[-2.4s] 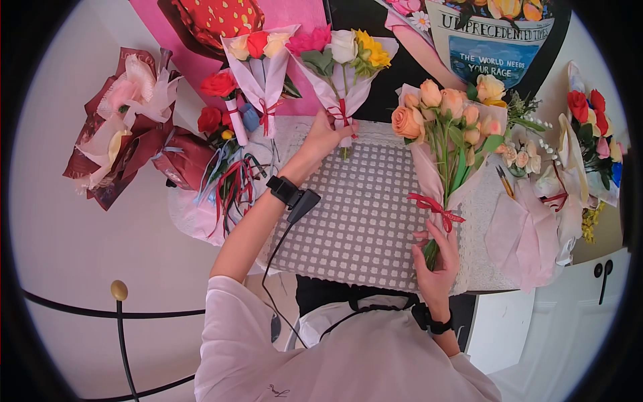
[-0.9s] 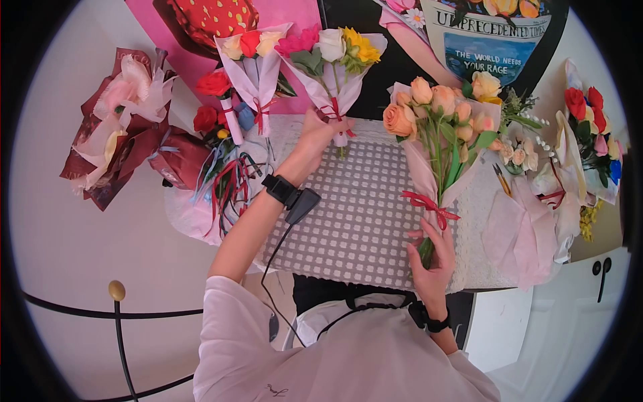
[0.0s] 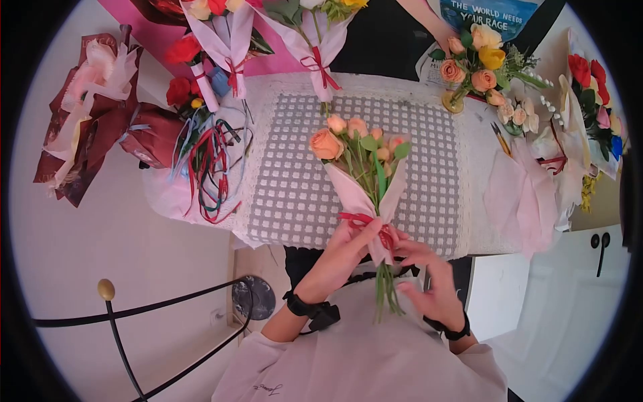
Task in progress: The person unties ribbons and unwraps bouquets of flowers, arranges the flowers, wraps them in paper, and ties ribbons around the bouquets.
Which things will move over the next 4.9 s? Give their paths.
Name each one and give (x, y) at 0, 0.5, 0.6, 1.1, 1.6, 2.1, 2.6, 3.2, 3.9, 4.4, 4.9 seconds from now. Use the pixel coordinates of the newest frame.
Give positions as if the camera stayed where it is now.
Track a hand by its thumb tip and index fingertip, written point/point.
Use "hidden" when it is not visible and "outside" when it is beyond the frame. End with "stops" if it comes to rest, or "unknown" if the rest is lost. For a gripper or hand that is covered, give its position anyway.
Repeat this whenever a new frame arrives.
bunch of peach roses: (368, 173) (372, 181) (373, 182) (366, 184) (361, 181) (360, 180) (362, 177) (359, 179) (359, 178) (354, 171) (346, 169)
pink wrapping paper: (358, 196) (360, 208) (361, 208) (355, 211) (350, 209) (349, 209) (349, 207) (347, 210) (348, 209) (346, 227) (340, 221)
red ribbon: (366, 223) (371, 238) (373, 240) (394, 227) (383, 236) (372, 239) (367, 247) (371, 247) (380, 233) (380, 255) (387, 256)
left hand: (377, 219)/(394, 229) (382, 243)/(392, 230) (383, 248)/(392, 233) (377, 245)/(386, 234) (371, 239)/(380, 233) (364, 241)/(375, 221) (358, 250)/(368, 225) (363, 249)/(375, 226) (373, 243)/(376, 223) (374, 265)/(370, 236) (379, 259)/(381, 219)
right hand: (397, 281)/(405, 261) (396, 257)/(400, 249) (402, 252)/(406, 247) (462, 219)/(463, 218) (442, 232)/(446, 231) (385, 246)/(386, 232) (376, 252)/(375, 242) (376, 258)/(374, 245) (383, 238)/(386, 225) (376, 249)/(373, 238) (395, 248)/(398, 245)

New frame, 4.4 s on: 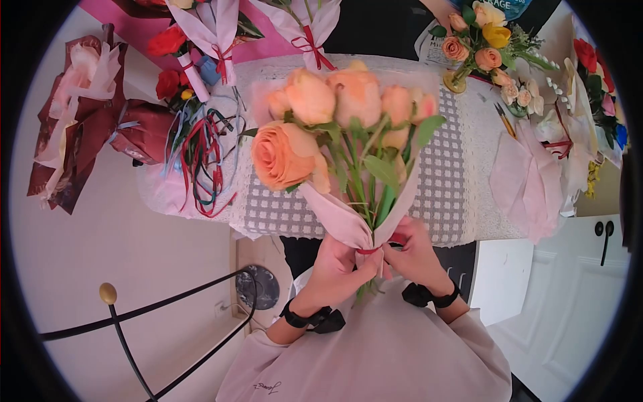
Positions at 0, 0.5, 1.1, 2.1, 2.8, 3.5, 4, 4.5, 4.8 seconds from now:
bunch of peach roses: (354, 156) (345, 156) (288, 139) (378, 129) (368, 107) (384, 101) (392, 106) (388, 128) (384, 144)
pink wrapping paper: (348, 216) (340, 211) (297, 192) (360, 159) (356, 141) (366, 141) (364, 147) (366, 154) (371, 167)
red ribbon: (384, 244) (392, 246) (361, 227) (472, 171) (477, 164) stops
left hand: (379, 256)/(374, 225) (384, 251)/(385, 207) (343, 221)/(339, 188) (380, 197)/(384, 170) (378, 184)/(387, 175) (384, 181)/(389, 170) (378, 181)/(383, 172) (380, 177)/(385, 160) (382, 186)/(385, 169)
right hand: (380, 238)/(376, 227) (401, 238)/(404, 234) (418, 215)/(419, 221) (478, 197)/(493, 180) (474, 189)/(487, 169) (474, 198)/(486, 169) (474, 200)/(486, 171) (478, 203)/(492, 182) (404, 235)/(414, 220)

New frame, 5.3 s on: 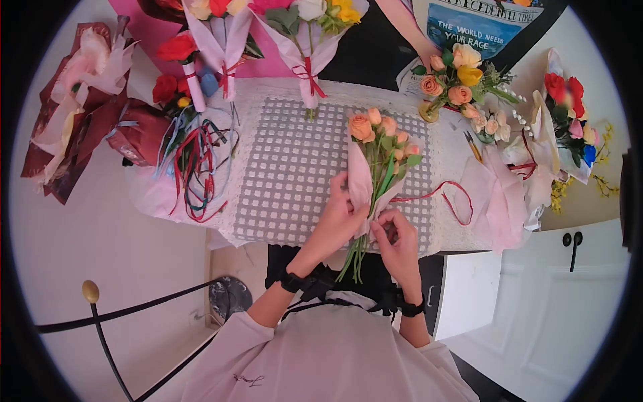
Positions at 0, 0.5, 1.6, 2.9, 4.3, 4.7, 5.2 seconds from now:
left hand: (367, 207)/(352, 177) (364, 197)/(351, 196) (334, 202)/(335, 197) (343, 227)/(361, 205) (357, 208)/(360, 187) (361, 208)/(362, 178) (361, 206)/(361, 179)
right hand: (372, 227)/(381, 226) (383, 223)/(388, 222) (404, 210)/(414, 194) (375, 214)/(383, 212) (381, 208)/(383, 182) unknown

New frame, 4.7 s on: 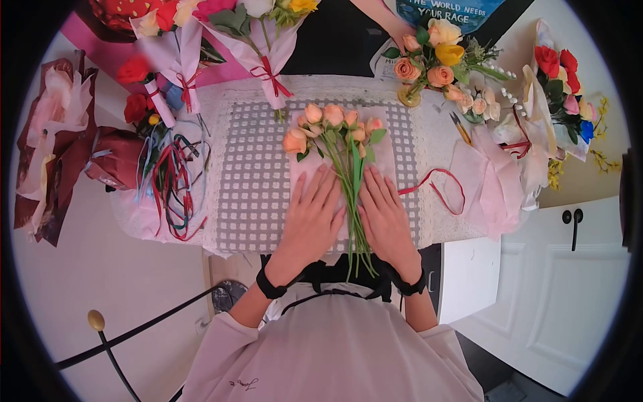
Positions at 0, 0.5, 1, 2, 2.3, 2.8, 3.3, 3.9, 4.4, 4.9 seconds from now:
left hand: (341, 210)/(339, 178) (340, 208)/(338, 179) (333, 208)/(338, 178) (339, 202)/(338, 174) (340, 202)/(338, 176) (337, 202)/(338, 175) (333, 203)/(335, 175) (324, 207)/(329, 175) (319, 214)/(325, 181) (313, 239)/(337, 214)

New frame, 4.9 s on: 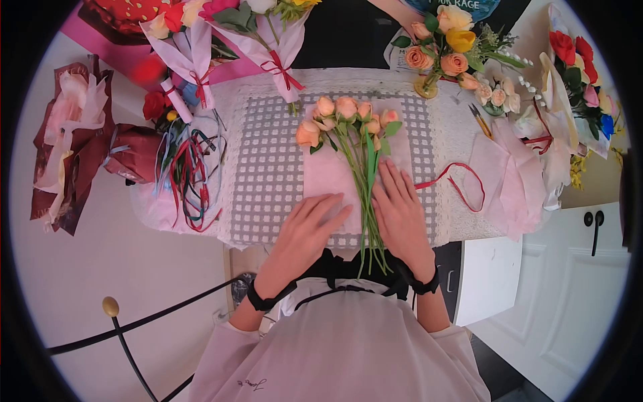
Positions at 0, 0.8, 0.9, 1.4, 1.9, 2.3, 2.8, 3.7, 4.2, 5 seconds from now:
left hand: (325, 232)/(349, 208) (339, 227)/(344, 219) (341, 226)/(344, 220) (341, 233)/(352, 214) (338, 253)/(348, 216) (336, 250)/(348, 218) (336, 250)/(348, 220) (345, 207)/(348, 196) (348, 214)/(348, 178) (311, 245)/(314, 215)

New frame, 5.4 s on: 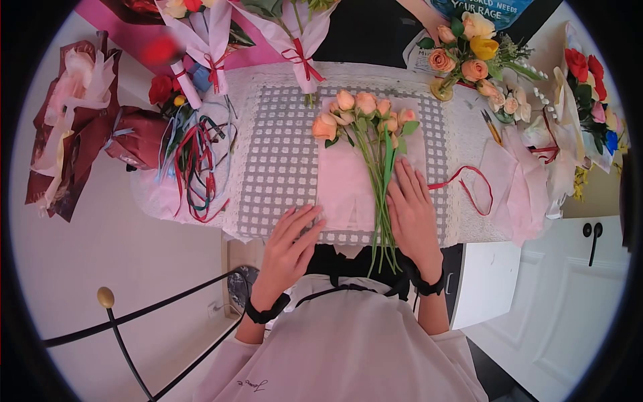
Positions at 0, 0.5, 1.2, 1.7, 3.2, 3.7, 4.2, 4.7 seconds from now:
bunch of peach roses: (374, 149) (374, 149) (374, 149) (374, 149) (418, 143) (326, 190) (336, 197) (344, 196)
single peach tulip: hidden hidden hidden hidden (442, 164) (352, 209) (362, 215) (372, 221)
left hand: (310, 238)/(322, 221) (317, 205)/(313, 193) (333, 204)/(329, 192) (312, 216)/(311, 203) (356, 248)/(361, 221) (354, 247)/(369, 232) (353, 252)/(367, 237) (356, 247)/(368, 230)
right hand: (394, 198)/(393, 178) (392, 198)/(393, 184) (392, 198)/(393, 184) (392, 198)/(393, 184) (408, 228)/(411, 229) (339, 271)/(349, 253) (342, 273)/(342, 259) (349, 270)/(357, 251)

